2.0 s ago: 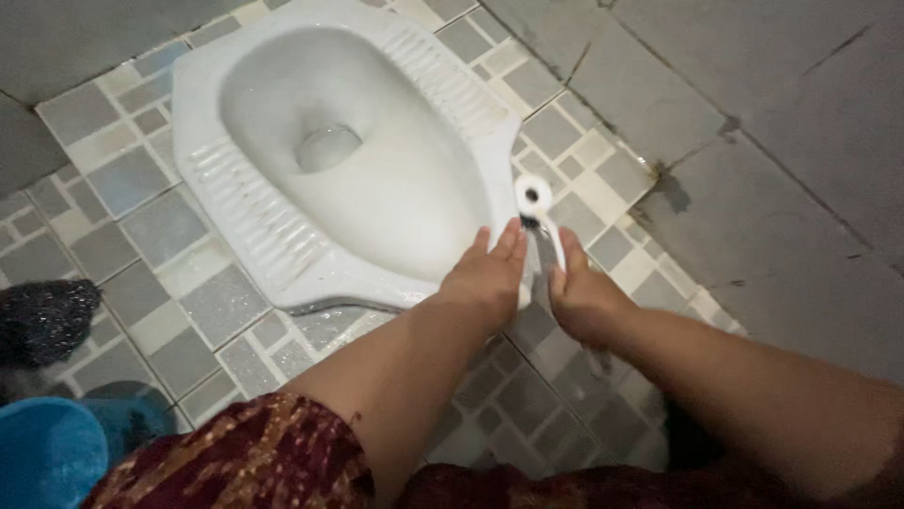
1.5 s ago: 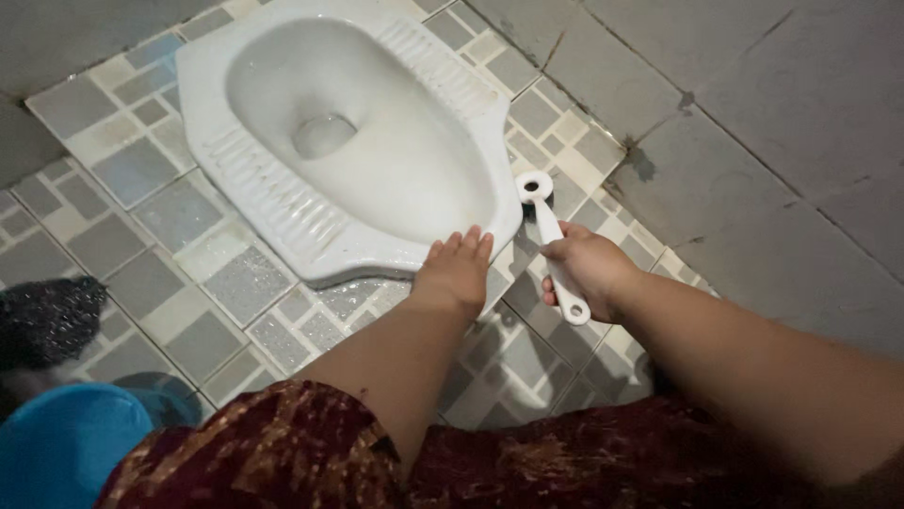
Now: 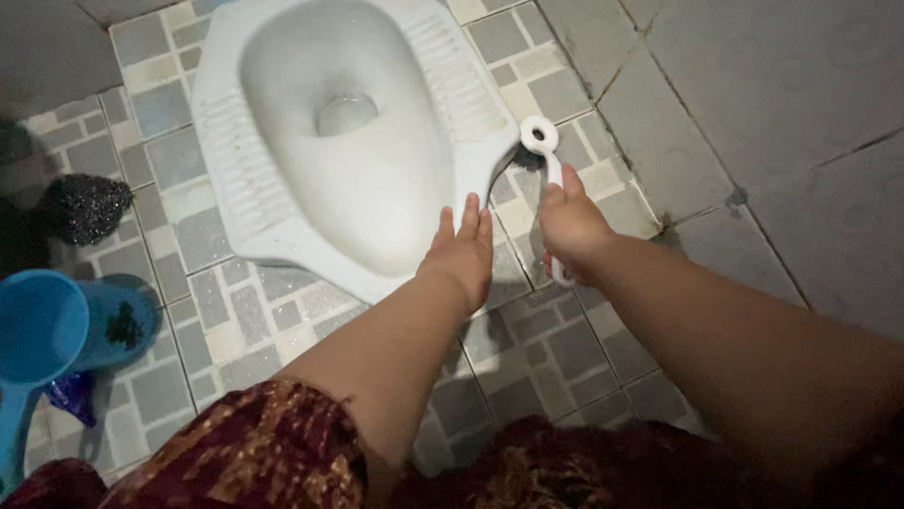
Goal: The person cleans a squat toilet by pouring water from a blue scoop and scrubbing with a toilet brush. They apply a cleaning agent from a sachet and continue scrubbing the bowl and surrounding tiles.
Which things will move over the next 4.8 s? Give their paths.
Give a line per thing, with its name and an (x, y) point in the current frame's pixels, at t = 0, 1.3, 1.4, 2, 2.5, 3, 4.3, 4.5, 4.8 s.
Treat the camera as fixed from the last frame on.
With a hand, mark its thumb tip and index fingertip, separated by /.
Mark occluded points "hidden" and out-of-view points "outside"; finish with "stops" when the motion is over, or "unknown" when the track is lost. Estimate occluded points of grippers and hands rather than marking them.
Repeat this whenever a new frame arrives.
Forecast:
white toilet brush: (555, 191) (626, 249) (665, 254) (643, 206) (586, 133) (644, 218) (581, 191) (585, 204) (509, 100)
left hand: (467, 264)/(481, 213) (458, 251)/(500, 201) (453, 252)/(502, 202) (460, 254)/(504, 197) (462, 247)/(500, 197) (458, 244)/(502, 191) (480, 264)/(503, 204) (482, 258)/(507, 204) (480, 252)/(501, 200)
right hand: (548, 195)/(555, 171) (629, 265)/(625, 228) (660, 265)/(656, 228) (648, 207)/(639, 183) (584, 139)/(586, 108) (647, 230)/(649, 204) (582, 202)/(586, 181) (581, 207)/(586, 185) (505, 106)/(508, 104)

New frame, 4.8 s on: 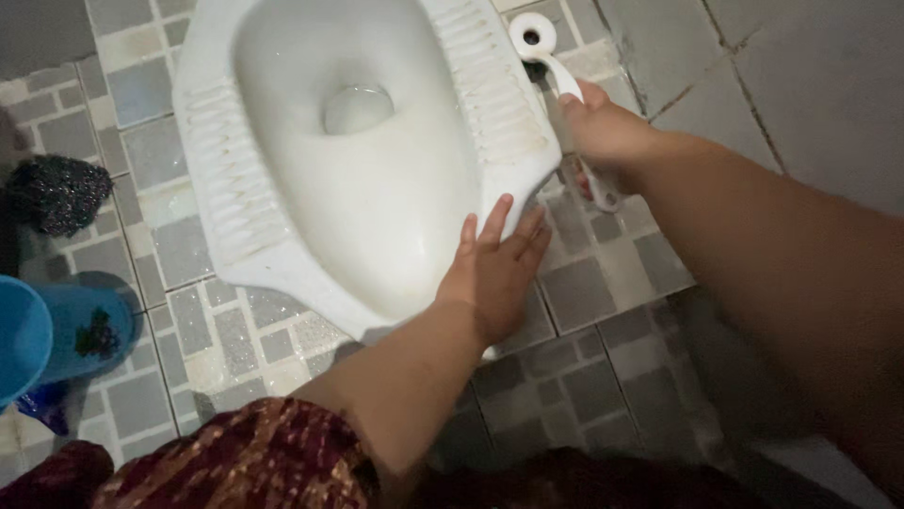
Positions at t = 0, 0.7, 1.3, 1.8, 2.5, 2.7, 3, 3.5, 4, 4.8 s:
white toilet brush: (572, 99) (754, 326) (665, 154) (717, 246) (715, 251) (714, 264) (750, 289) (591, 377) (573, 368) (565, 311)
left hand: (516, 290)/(547, 228) (505, 296)/(547, 228) (506, 290)/(546, 229) (501, 283)/(544, 217) (514, 278)/(548, 223) (522, 276)/(543, 228) (517, 305)/(546, 238) (512, 286)/(543, 219) (529, 286)/(546, 217) (486, 293)/(513, 231)
right hand: (567, 109)/(568, 103) (783, 353)/(778, 308) (678, 176)/(677, 153) (731, 272)/(720, 237) (720, 275)/(725, 233) (726, 287)/(720, 268) (745, 305)/(745, 283) (594, 398)/(598, 347) (568, 368)/(577, 336) (566, 328)/(566, 310)

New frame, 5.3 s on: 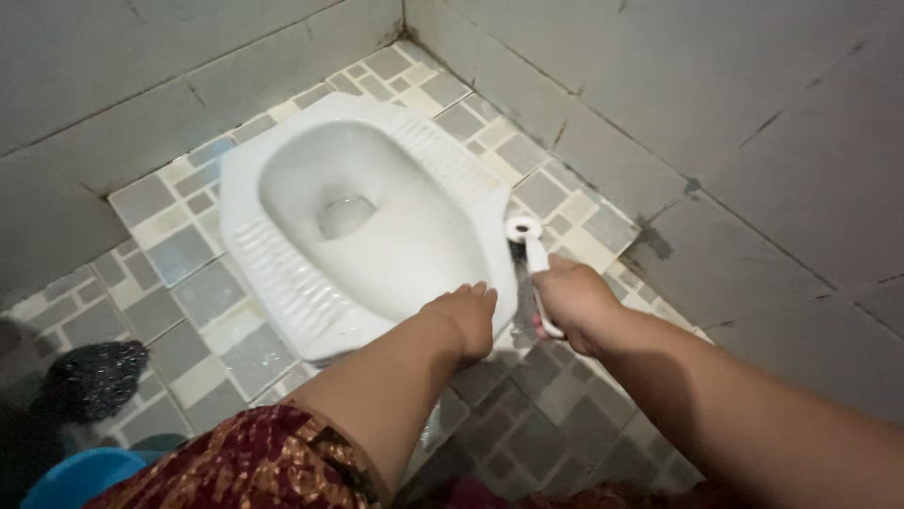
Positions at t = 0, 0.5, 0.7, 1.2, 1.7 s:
white toilet brush: (538, 269) (524, 232) (531, 204) (555, 180) (475, 131)
left hand: (475, 329)/(491, 296) (386, 290)/(400, 258) (389, 276)/(403, 239) (437, 217)/(430, 174) (457, 201)/(447, 157)
right hand: (537, 278)/(522, 267) (526, 234)/(522, 238) (531, 208)/(529, 215) (554, 179)/(553, 181) (480, 130)/(477, 128)

